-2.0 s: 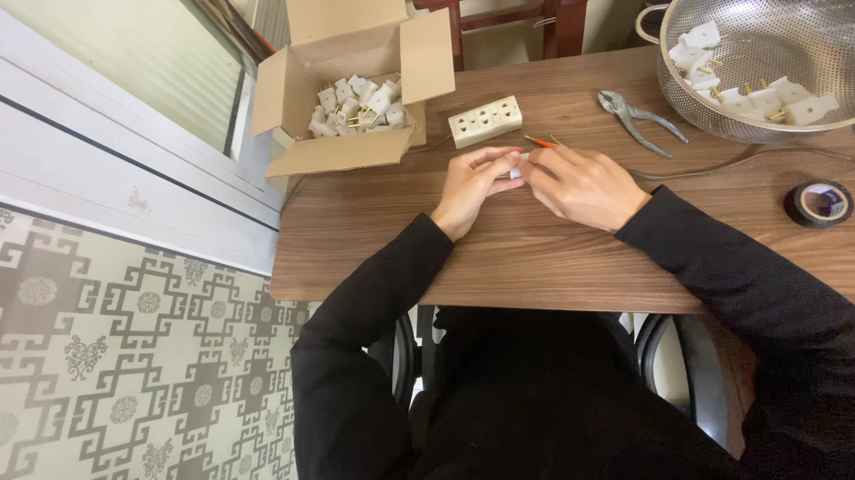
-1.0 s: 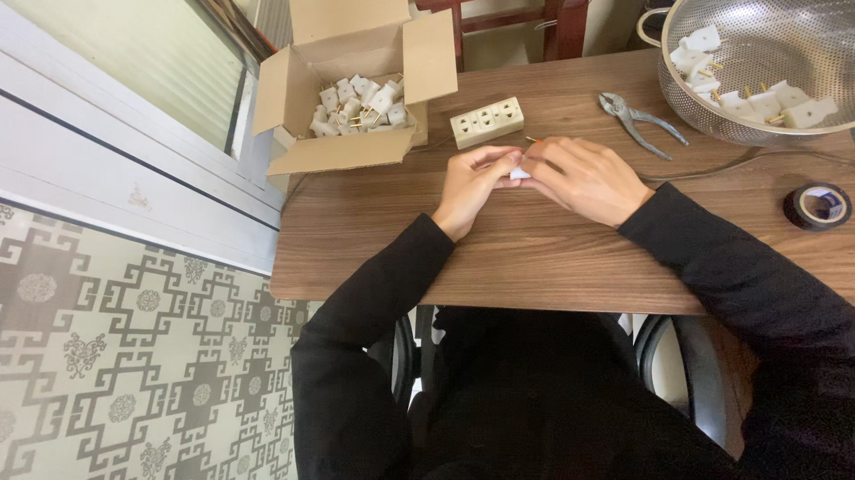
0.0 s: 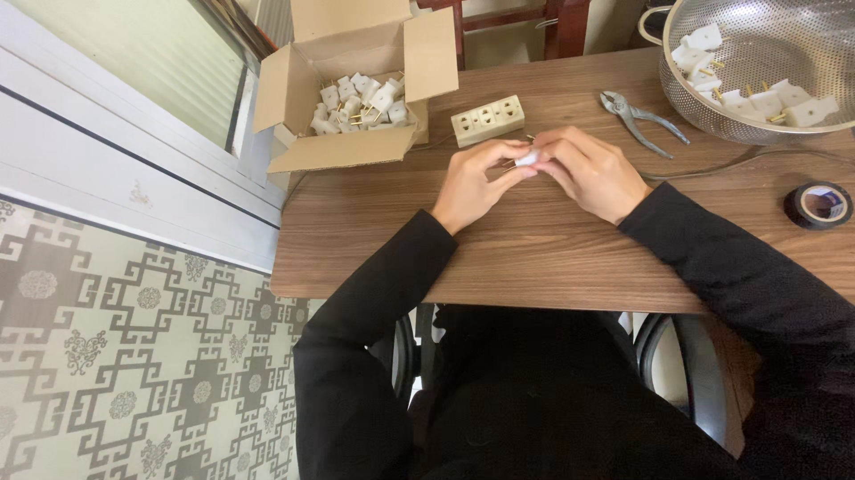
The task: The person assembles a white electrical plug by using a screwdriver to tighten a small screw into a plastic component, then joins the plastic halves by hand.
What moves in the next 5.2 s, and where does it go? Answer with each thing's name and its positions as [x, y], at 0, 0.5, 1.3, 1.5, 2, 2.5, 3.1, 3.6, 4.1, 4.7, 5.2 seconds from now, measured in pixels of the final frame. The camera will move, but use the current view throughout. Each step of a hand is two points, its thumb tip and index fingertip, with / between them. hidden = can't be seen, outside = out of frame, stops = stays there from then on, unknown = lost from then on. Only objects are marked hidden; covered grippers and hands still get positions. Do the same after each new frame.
white electrical plug: [526, 159] [525, 158] [500, 128] [501, 129] [499, 131] [497, 131] [499, 134] [504, 138] [520, 148] [521, 158] [522, 158]
left hand: [534, 172]/[531, 153] [528, 162]/[523, 152] [500, 134]/[497, 130] [499, 133]/[496, 131] [495, 131]/[493, 133] [492, 130]/[492, 130] [497, 133]/[495, 135] [499, 134]/[500, 138] [513, 151]/[514, 156] [522, 156]/[522, 161] [522, 156]/[524, 158]
right hand: [536, 163]/[541, 157] [534, 163]/[535, 155] [523, 186]/[528, 176] [521, 194]/[520, 192] [529, 194]/[523, 192] [532, 194]/[521, 189] [539, 175]/[539, 181] [531, 171]/[535, 165] [533, 163]/[542, 150] [532, 163]/[534, 149] [531, 161]/[529, 145]

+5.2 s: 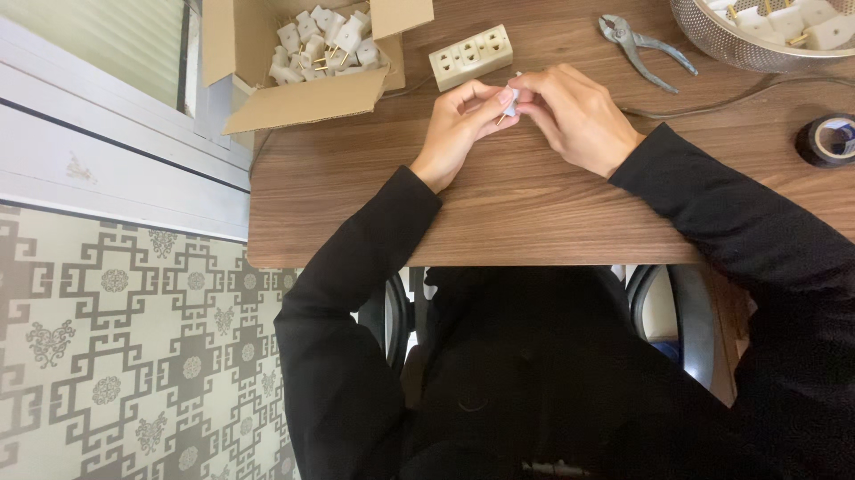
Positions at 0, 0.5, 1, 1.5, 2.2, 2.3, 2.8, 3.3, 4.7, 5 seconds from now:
white electrical plug: [510, 101] [514, 90] [472, 59] [469, 55] [483, 64] [484, 65] [488, 69] [491, 72] [482, 68] [479, 66]
orange screwdriver: [577, 96] [577, 96] [558, 92] [564, 99] [554, 78] stops
left hand: [510, 99]/[513, 102] [505, 97]/[508, 100] [462, 61]/[469, 74] [456, 58]/[468, 69] [472, 68]/[476, 77] [473, 70]/[476, 82] [479, 72]/[482, 82] [482, 75]/[486, 83] [477, 68]/[478, 71] [475, 67]/[475, 68]
right hand: [521, 105]/[518, 86] [525, 88]/[535, 73] [548, 102]/[562, 80] [564, 110]/[575, 91] [548, 85]/[546, 77] [549, 85]/[545, 77] [546, 88]/[544, 79] [541, 91]/[541, 78] [545, 91]/[550, 79] [547, 91]/[556, 64]

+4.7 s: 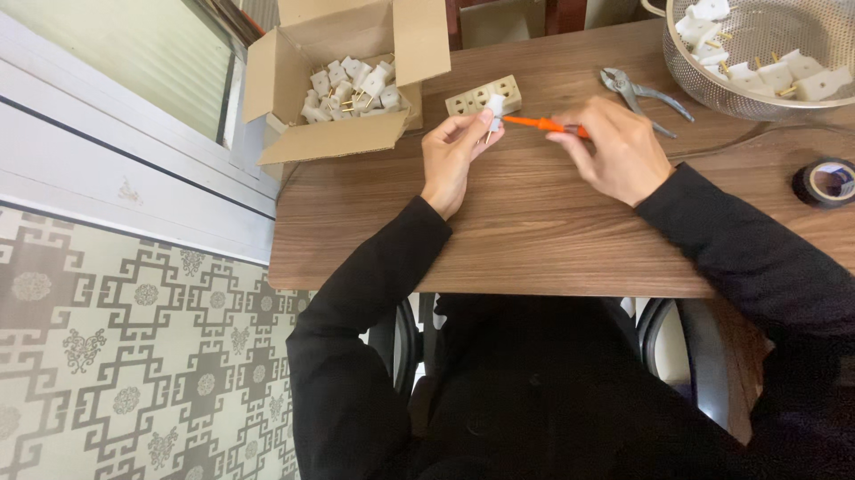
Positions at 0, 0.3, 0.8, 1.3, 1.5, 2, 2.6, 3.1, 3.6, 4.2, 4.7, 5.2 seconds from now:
right hand: [551, 133]/[556, 123] [553, 133]/[561, 110] [560, 125]/[570, 115] [562, 129]/[573, 115] [554, 126]/[568, 111] [553, 131]/[565, 116] [549, 134]/[557, 118] [554, 131]/[559, 111] [548, 141]/[554, 127] stops

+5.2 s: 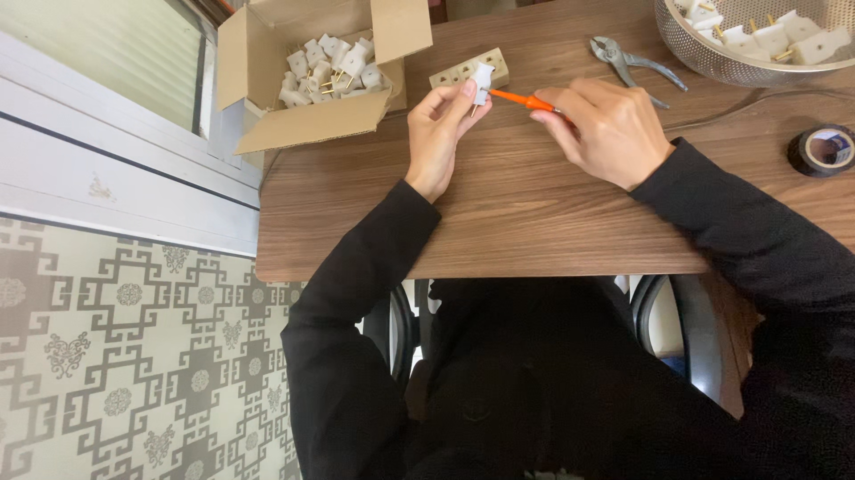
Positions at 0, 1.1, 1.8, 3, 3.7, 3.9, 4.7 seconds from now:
orange screwdriver: [533, 103] [533, 105] [537, 103] [539, 100] [542, 100] [540, 95] [508, 139]
left hand: [471, 88]/[477, 93] [478, 95]/[476, 92] [479, 95]/[475, 90] [482, 96]/[473, 86] [483, 94]/[474, 83] [477, 93]/[472, 86] [294, 30]/[303, 30]
right hand: [536, 112]/[543, 95] [539, 113]/[536, 103] [539, 108]/[535, 104] [544, 103]/[541, 95] [546, 102]/[541, 96] [541, 99]/[542, 98] [516, 141]/[517, 131]

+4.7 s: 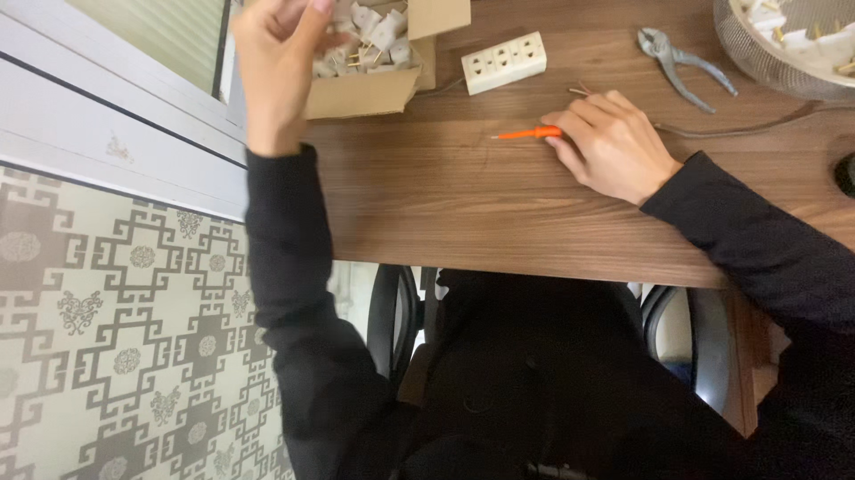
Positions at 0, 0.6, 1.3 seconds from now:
orange screwdriver: [540, 132] [543, 129] [634, 71]
left hand: outside [316, 45]/[324, 38] [527, 166]/[533, 155]
right hand: [549, 134]/[550, 124] [554, 134]/[555, 131] [640, 97]/[658, 85]

